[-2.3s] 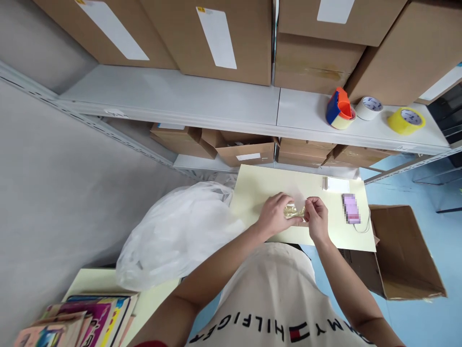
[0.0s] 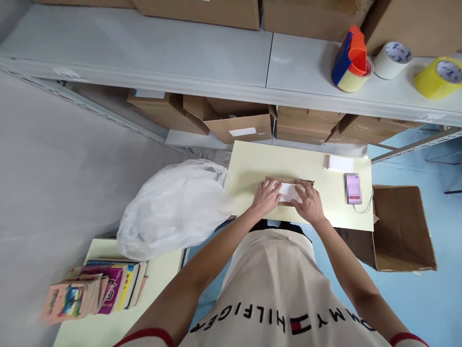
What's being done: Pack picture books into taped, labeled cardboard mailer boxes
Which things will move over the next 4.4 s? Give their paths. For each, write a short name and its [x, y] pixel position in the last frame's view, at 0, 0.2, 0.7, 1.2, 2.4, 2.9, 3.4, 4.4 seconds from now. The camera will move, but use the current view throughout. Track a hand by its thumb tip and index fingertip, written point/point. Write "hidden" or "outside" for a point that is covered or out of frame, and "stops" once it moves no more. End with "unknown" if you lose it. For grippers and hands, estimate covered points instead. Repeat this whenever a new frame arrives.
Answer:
white shipping label: [289, 192] [289, 191] [288, 191] [287, 192] [289, 193] [372, 225] [455, 264] hidden
taped cardboard mailer box: [289, 191] [289, 191] [289, 191] [289, 191] [285, 192] [410, 235] outside hidden
left hand: [281, 194]/[283, 186] [284, 202]/[288, 187] [277, 210]/[285, 193] [274, 202]/[280, 187] [276, 184]/[272, 176] [365, 199]/[354, 200] [438, 239]/[425, 229] [305, 223]/[302, 206]
right hand: [292, 199]/[294, 187] [294, 200]/[296, 184] [294, 211]/[294, 194] [294, 205]/[298, 187] [308, 189]/[308, 186] unknown

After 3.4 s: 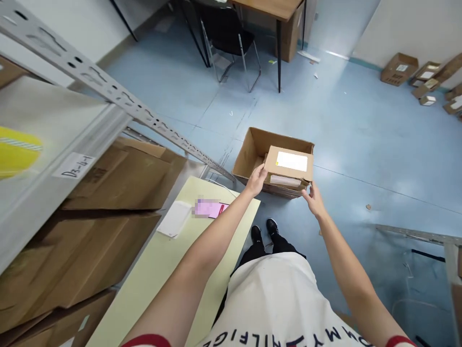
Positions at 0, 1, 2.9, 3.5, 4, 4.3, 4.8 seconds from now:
left hand: [266, 168]/[264, 164] outside outside outside outside outside outside
right hand: [302, 191]/[309, 178] [174, 325]/[179, 304] outside outside outside outside outside

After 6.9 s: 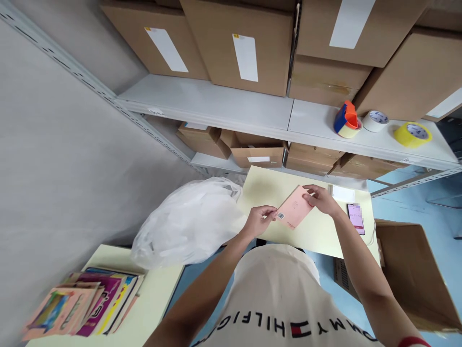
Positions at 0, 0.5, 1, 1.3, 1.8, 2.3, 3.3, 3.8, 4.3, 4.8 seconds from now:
small pink picture book with tree cover: [295, 206] [293, 200] [288, 204] [287, 203] [289, 203] [295, 198] [258, 191] [254, 190] [257, 182] [256, 181]
left hand: [277, 212]/[278, 214] [278, 212]/[277, 210] [273, 210]/[269, 207] [272, 212]/[275, 218] [279, 207]/[278, 212] [286, 204]/[282, 201] [256, 200]/[254, 197] [250, 203]/[250, 197] [251, 197]/[251, 187] [252, 198]/[250, 188]
right hand: [302, 196]/[300, 191] [309, 187]/[307, 185] [303, 192]/[298, 190] [299, 189]/[295, 191] [297, 190]/[295, 186] [304, 203]/[302, 199] [265, 195]/[266, 194] [260, 204]/[260, 200] [261, 197]/[261, 191] [261, 199]/[267, 192]

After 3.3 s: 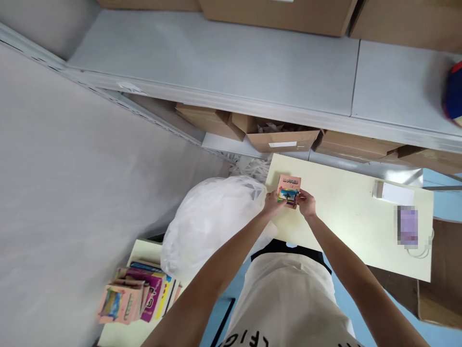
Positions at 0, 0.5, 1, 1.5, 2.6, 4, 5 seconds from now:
small pink picture book with tree cover: [288, 191] [282, 187] [284, 175] stops
orange and blue tape dispenser: [454, 93] hidden hidden hidden outside [368, 219] [377, 224]
left hand: [286, 200]/[282, 195] [276, 200]/[276, 191] [276, 192]/[276, 180] [278, 194]/[275, 181] outside [374, 228]/[369, 225] [332, 234]/[326, 223]
right hand: [295, 195]/[295, 190] [288, 202]/[287, 196] [289, 193]/[287, 185] [289, 196]/[295, 186] outside [377, 237]/[380, 225] [360, 239]/[377, 229]

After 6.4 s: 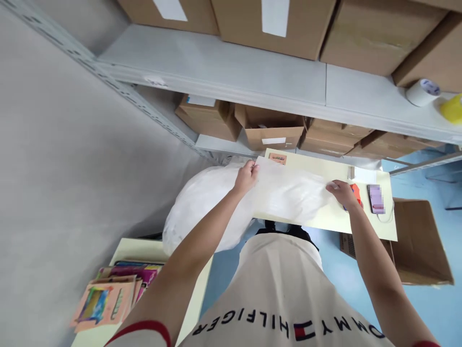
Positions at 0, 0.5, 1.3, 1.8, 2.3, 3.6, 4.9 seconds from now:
small pink picture book with tree cover: [277, 160] [277, 160] [277, 160] [276, 163] [281, 161] [325, 204] [316, 198]
white foam wrapping sheet: [290, 190] [308, 197] [306, 201] stops
left hand: [258, 167]/[258, 169] [280, 187]/[280, 189] [293, 204]/[292, 193] [272, 172]/[269, 172] [273, 168]/[273, 169] [317, 221]/[317, 205] [312, 211]/[309, 205]
right hand: [326, 188]/[328, 189] [332, 194]/[335, 190] [318, 208]/[317, 196] [285, 176]/[287, 173] [285, 170]/[286, 167] [327, 208]/[328, 208] [309, 217]/[306, 209]

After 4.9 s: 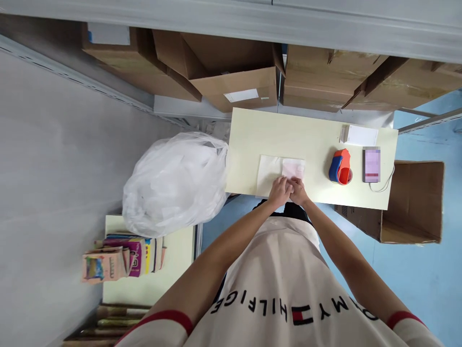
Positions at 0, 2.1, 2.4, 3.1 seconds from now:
small pink picture book with tree cover: [293, 172] [250, 140] [239, 126] [238, 124]
white foam wrapping sheet: [282, 174] [250, 141] [239, 127] [238, 126]
right hand: [287, 191]/[284, 182] [262, 162]/[261, 152] [252, 149]/[251, 140] [272, 177]/[273, 170]

